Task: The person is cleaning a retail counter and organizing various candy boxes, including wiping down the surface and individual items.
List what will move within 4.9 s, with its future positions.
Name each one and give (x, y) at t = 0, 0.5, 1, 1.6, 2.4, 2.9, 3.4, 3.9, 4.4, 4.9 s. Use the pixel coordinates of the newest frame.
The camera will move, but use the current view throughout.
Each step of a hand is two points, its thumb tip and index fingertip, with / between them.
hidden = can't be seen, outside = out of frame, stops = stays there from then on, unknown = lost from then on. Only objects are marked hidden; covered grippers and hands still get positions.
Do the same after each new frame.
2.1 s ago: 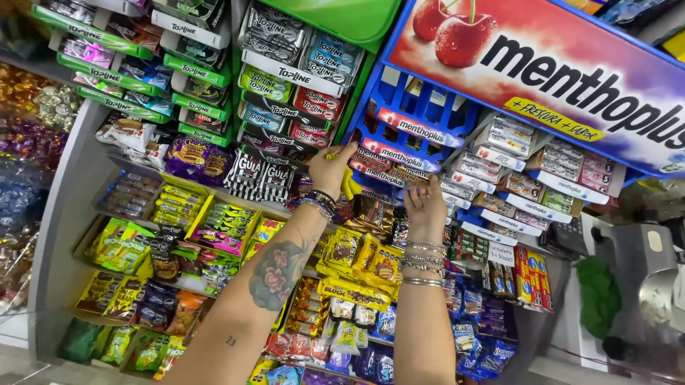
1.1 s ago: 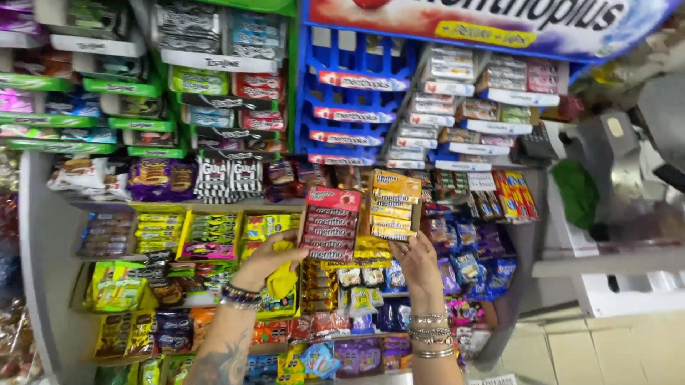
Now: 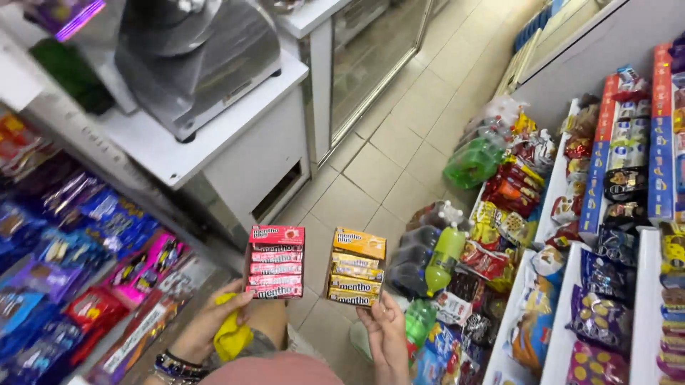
red Menthoplus display box: (275, 262) (374, 82) (367, 2) outside outside stops
full orange Menthoplus box: (356, 267) (437, 165) (452, 73) outside outside stops
yellow cleaning cloth: (231, 332) (347, 119) (374, 35) outside outside outside outside outside outside outside
bunch of red Menthoplus candy packs: (275, 271) (376, 88) (370, 5) outside outside stops
left hand: (255, 294)/(262, 283) (370, 97)/(365, 99) (376, 8)/(370, 17) outside outside outside outside outside outside outside
right hand: (376, 304)/(374, 284) (447, 193)/(445, 191) (469, 74)/(468, 78) outside outside outside outside outside outside outside

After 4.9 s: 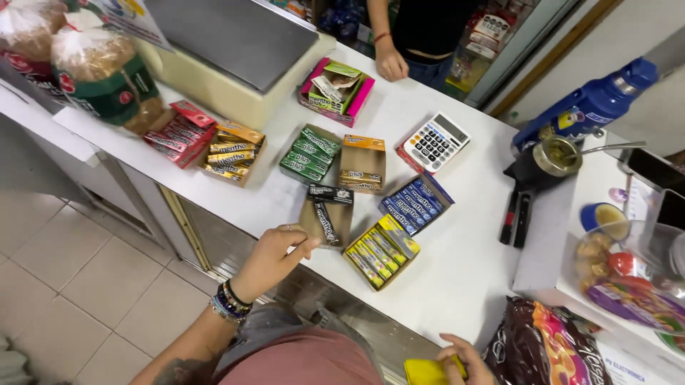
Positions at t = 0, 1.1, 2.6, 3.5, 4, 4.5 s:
yellow cleaning cloth: (431, 372) (424, 350) (348, 238) (276, 248) (224, 241) (206, 249)
black Menthoplus box: (326, 215) (413, 270) (457, 239) stops
yellow Menthoplus box: (381, 251) (462, 281) (489, 292) stops
bunch of red Menthoplus candy packs: (177, 138) (177, 138) (177, 138) (177, 138) (195, 148) (201, 141)
left hand: (320, 241)/(308, 257) (384, 287)/(390, 273) (330, 234)/(352, 236) (154, 188)/(141, 165) (179, 143)/(190, 145) (189, 166)/(212, 128)
right hand: (448, 355)/(440, 335) (444, 329)/(481, 317) (379, 247)/(388, 226) (300, 249)/(301, 241) (269, 260)/(270, 246) (248, 270)/(256, 255)

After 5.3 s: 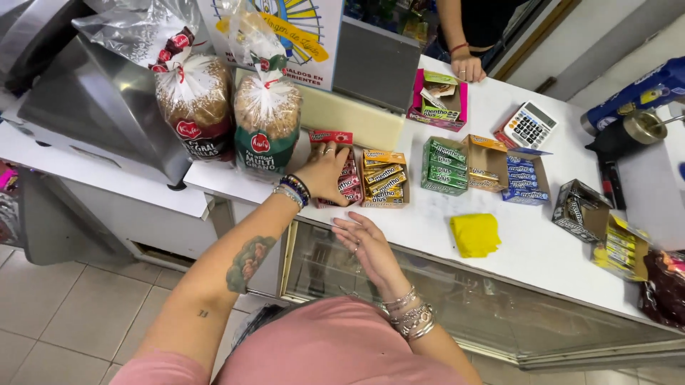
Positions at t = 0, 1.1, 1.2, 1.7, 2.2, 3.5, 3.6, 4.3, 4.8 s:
red Menthoplus display box: (334, 166) (328, 177) (332, 177) (337, 172) (335, 172) (367, 217) (346, 224) (283, 281) (407, 243)
yellow cleaning cloth: (474, 234) (474, 234) (474, 234) (474, 234) (474, 234) (510, 239) (545, 245) (387, 210) (507, 238)
bunch of red Menthoplus candy packs: (345, 180) hidden hidden hidden hidden hidden hidden hidden (378, 208)
left hand: (345, 208)/(345, 152) (300, 179)/(336, 165) (308, 179)/(335, 167) (329, 183)/(336, 179) (345, 198)/(352, 175) (391, 231)/(383, 215) (383, 236)/(373, 220) (322, 228)/(303, 209) (482, 197)/(462, 169)
right hand: (351, 229)/(349, 214) (308, 182)/(332, 164) (314, 183)/(336, 167) (323, 183)/(341, 167) (319, 192)/(340, 173) (514, 254)/(520, 233) (538, 258)/(550, 239) (394, 230)/(387, 208) (489, 258)/(511, 236)

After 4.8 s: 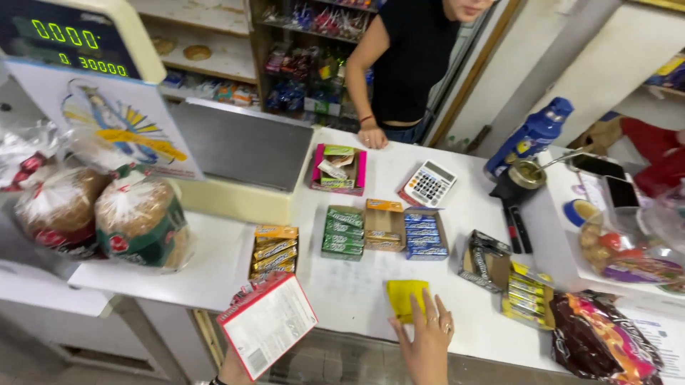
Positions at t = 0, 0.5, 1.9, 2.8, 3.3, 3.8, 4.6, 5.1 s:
red Menthoplus display box: (268, 324) (413, 303) (455, 304) (363, 324) (346, 336) outside outside outside
yellow cleaning cloth: (407, 298) hidden (401, 304) (402, 294) outside outside outside outside
bunch of red Menthoplus candy packs: (255, 287) (379, 293) (362, 287) (352, 282) stops
left hand: (343, 267)/(333, 238) (399, 299)/(399, 280) (378, 312)/(357, 267) (335, 320)/(347, 269) (321, 293)/(354, 282) outside/(419, 383) outside outside
right hand: (389, 323)/(407, 296) (411, 330)/(417, 301) (492, 338)/(474, 315) (405, 323)/(404, 299) outside/(426, 380) outside outside outside

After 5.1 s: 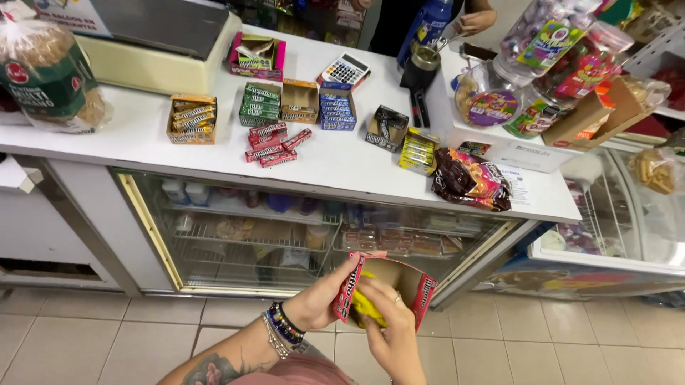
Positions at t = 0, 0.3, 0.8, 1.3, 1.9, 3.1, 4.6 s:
red Menthoplus display box: (383, 289) (371, 270) (338, 261) (319, 258) (328, 269) (329, 259) (323, 242)
yellow cleaning cloth: (367, 303) (362, 294) (360, 283) (321, 268) (363, 257) (371, 247) (367, 250)
left hand: (358, 251)/(388, 254) (360, 237)/(377, 248) (325, 244)/(365, 216) (315, 210)/(350, 211) (335, 227)/(366, 223) (330, 229)/(360, 221) (322, 278)/(343, 228)
right hand: (367, 312)/(356, 286) (347, 309)/(348, 281) (351, 286)/(349, 260) (316, 282)/(303, 285) (358, 263)/(348, 244) (343, 255)/(344, 241) (351, 245)/(358, 234)

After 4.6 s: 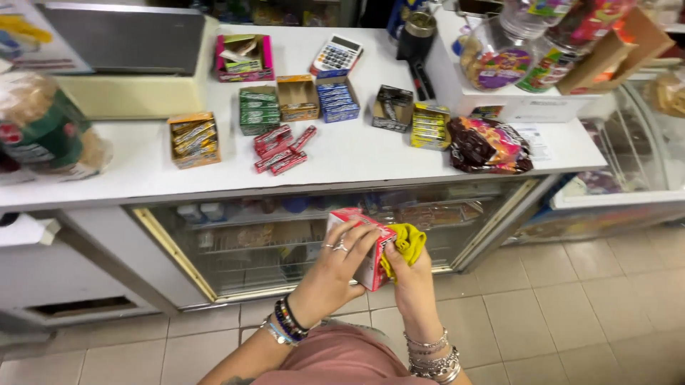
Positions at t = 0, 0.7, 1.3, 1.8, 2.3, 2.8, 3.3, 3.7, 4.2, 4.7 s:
red Menthoplus display box: (361, 248) (351, 218) (357, 221) (376, 239) (381, 290) (402, 323) (383, 335) (370, 240) (332, 133) (362, 149)
yellow cleaning cloth: (405, 246) (393, 245) (371, 263) (403, 283) (423, 317) (432, 286) (412, 287) (465, 217) (351, 145) (400, 190)
left hand: (365, 282)/(380, 232) (364, 253)/(336, 183) (351, 221)/(349, 184) (314, 232)/(336, 197) (353, 275)/(372, 287) (395, 316)/(396, 272) (392, 316)/(401, 281) (379, 245)/(360, 202) (351, 160)/(341, 111) (359, 161)/(351, 115)
right hand: (388, 245)/(392, 231) (387, 271)/(389, 238) (349, 273)/(362, 267) (387, 285)/(409, 272) (420, 325)/(421, 308) (424, 285)/(441, 258) (409, 297)/(402, 259) (463, 224)/(466, 204) (360, 145)/(354, 129) (399, 191)/(393, 183)

